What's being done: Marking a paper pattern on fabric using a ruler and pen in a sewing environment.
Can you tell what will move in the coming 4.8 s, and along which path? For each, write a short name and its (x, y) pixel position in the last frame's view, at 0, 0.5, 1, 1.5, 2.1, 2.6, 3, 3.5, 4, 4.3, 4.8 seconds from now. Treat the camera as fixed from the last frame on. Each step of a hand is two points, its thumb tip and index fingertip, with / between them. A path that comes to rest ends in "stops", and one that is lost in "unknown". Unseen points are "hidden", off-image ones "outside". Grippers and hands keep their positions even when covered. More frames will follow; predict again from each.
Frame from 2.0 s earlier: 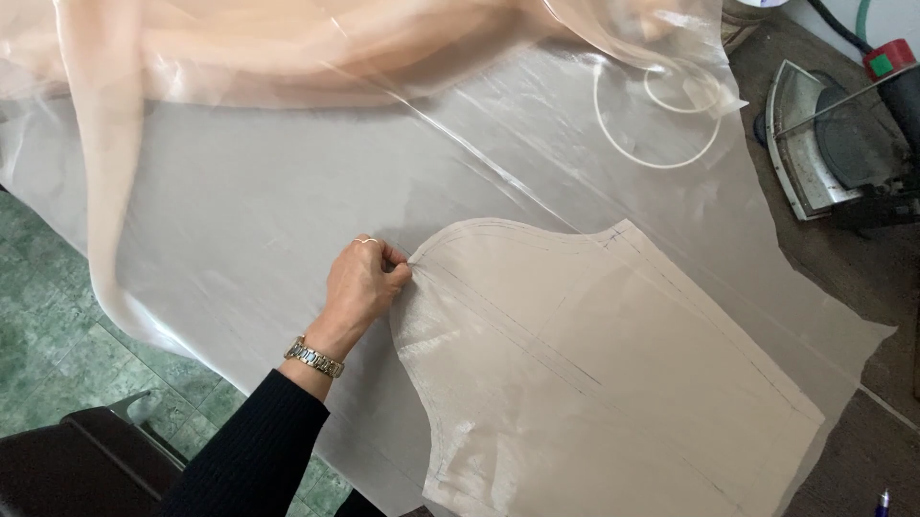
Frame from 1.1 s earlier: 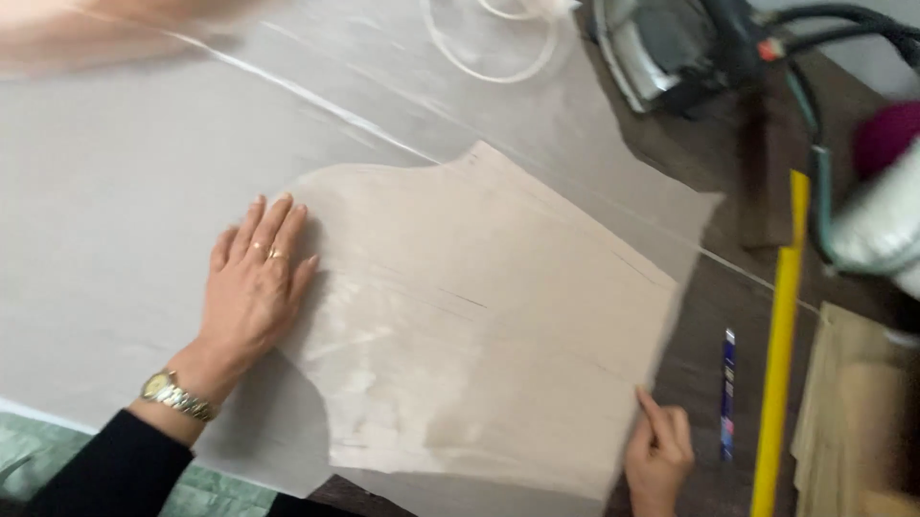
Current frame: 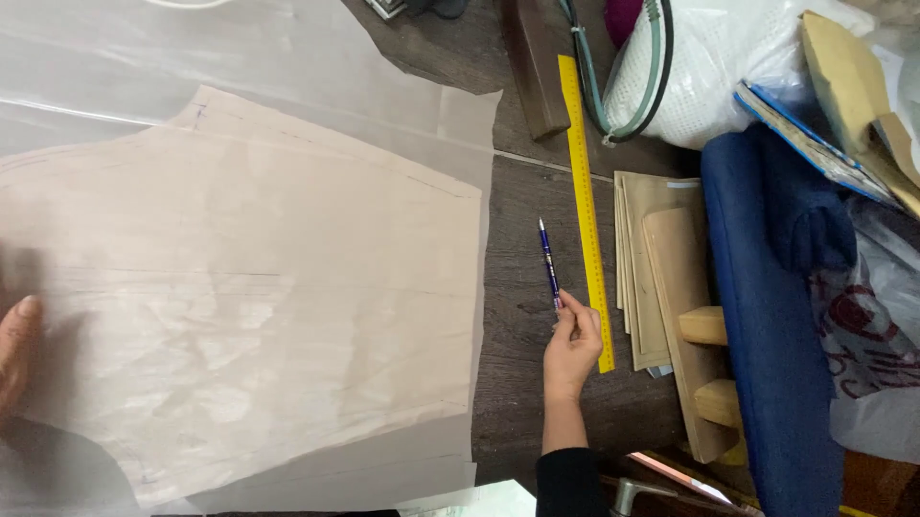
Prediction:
right hand: (568, 311)/(560, 294) (513, 290)/(499, 277) (496, 296)/(477, 281) (463, 360)/(434, 362) (380, 395)/(354, 407) (375, 405)/(350, 415) (381, 408)/(357, 420) (391, 404)/(366, 418) (440, 372)/(416, 376) (447, 370)/(419, 378) (426, 385)/(401, 392)

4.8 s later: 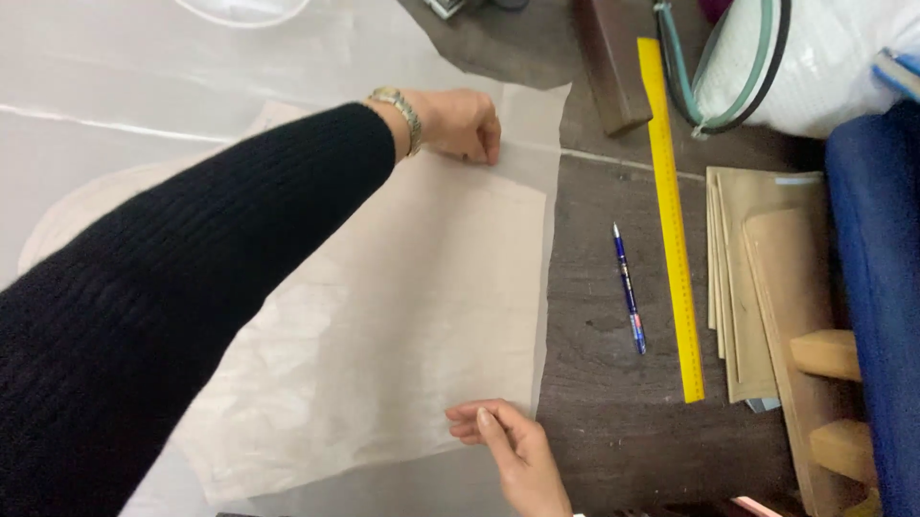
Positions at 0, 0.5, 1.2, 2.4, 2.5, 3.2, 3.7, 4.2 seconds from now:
yellow ruler: (671, 215) (674, 196) (723, 182) (443, 131) (444, 134) (446, 146) stops
left hand: (475, 157)/(490, 170) (486, 117)/(493, 115) (218, 53)/(235, 45) (394, 134)/(400, 98) (396, 137)/(400, 100) (472, 150)/(479, 150) (470, 158)/(475, 159) (470, 156)/(477, 160)
right hand: (484, 415)/(456, 419) (677, 320)/(690, 303) (737, 312)/(734, 316) (578, 197)/(584, 168) (580, 197)/(583, 170) (579, 198)/(581, 174) (485, 369)/(459, 379) (459, 405)/(436, 407)

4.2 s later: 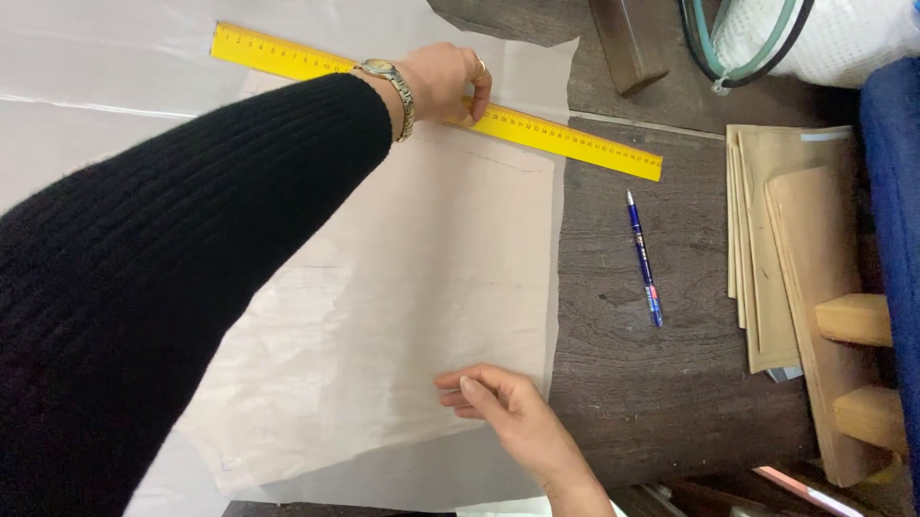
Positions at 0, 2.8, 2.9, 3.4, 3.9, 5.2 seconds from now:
right hand: (464, 381)/(440, 384) (464, 459)/(442, 431) (451, 475)/(442, 431) (451, 448)/(443, 431) (451, 455)/(441, 434) (499, 444)/(481, 425)

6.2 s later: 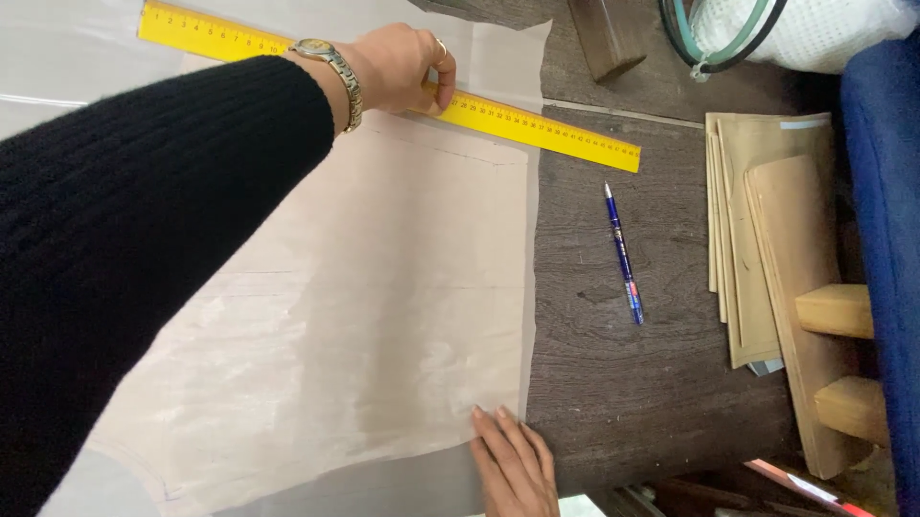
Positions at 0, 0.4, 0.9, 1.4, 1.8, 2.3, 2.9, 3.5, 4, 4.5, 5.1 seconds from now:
yellow ruler: (398, 93) (399, 93) (399, 95) (402, 95) (417, 103) (417, 103) (417, 102) (417, 100) (421, 104) (421, 103) (429, 105)
right hand: (480, 465)/(465, 436) (482, 462)/(465, 437) (418, 510)/(423, 452) outside/(377, 464) (372, 494)/(364, 471) (378, 483)/(370, 458) (377, 488)/(367, 460) (391, 482)/(382, 458) (363, 503)/(361, 475) (347, 485)/(330, 467) (295, 497)/(277, 486)

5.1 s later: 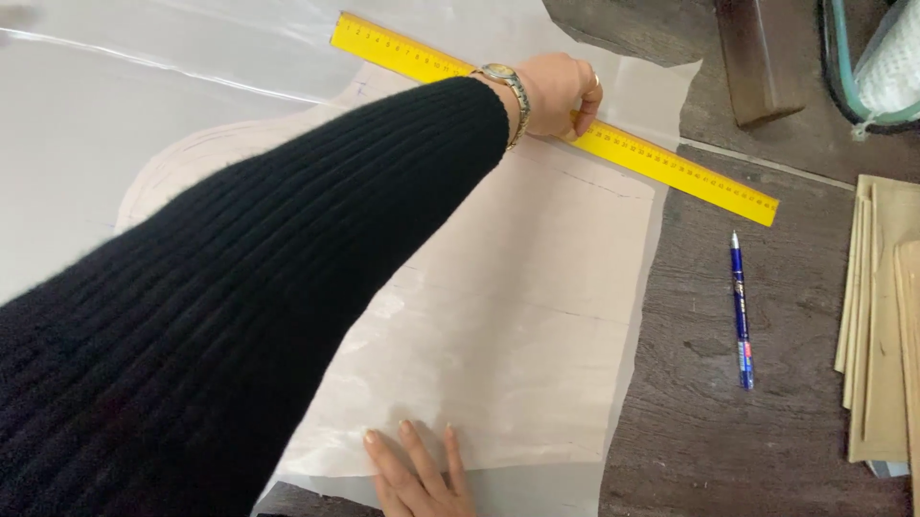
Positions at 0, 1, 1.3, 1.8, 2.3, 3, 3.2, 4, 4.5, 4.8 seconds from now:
right hand: (381, 469)/(368, 455) (379, 469)/(366, 463) (378, 470)/(364, 457) (378, 475)/(369, 470) (398, 477)/(384, 458) (344, 485)/(345, 485) (329, 479)/(325, 473) stops

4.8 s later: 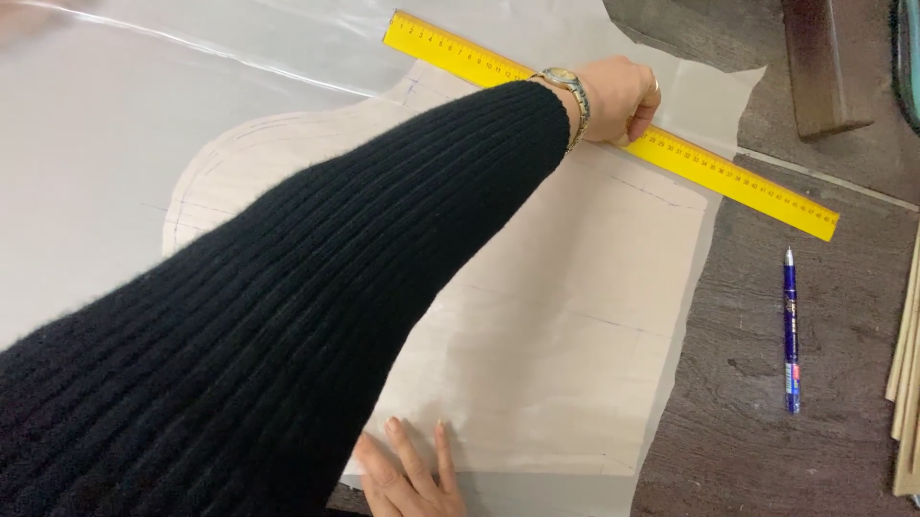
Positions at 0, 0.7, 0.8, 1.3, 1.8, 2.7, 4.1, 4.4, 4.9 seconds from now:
left hand: (623, 141)/(635, 141) (475, 100)/(480, 83) (265, 131)/(268, 117) (125, 245)/(127, 228) (202, 357)/(213, 340) (368, 70)/(381, 72) unknown
right hand: (365, 473)/(356, 463) (539, 384)/(536, 353) (613, 376)/(631, 333) (554, 333)/(559, 292) (476, 382)/(466, 352) (402, 433)/(403, 401) (287, 497)/(280, 465) (290, 493)/(285, 463) (300, 505)/(292, 470)

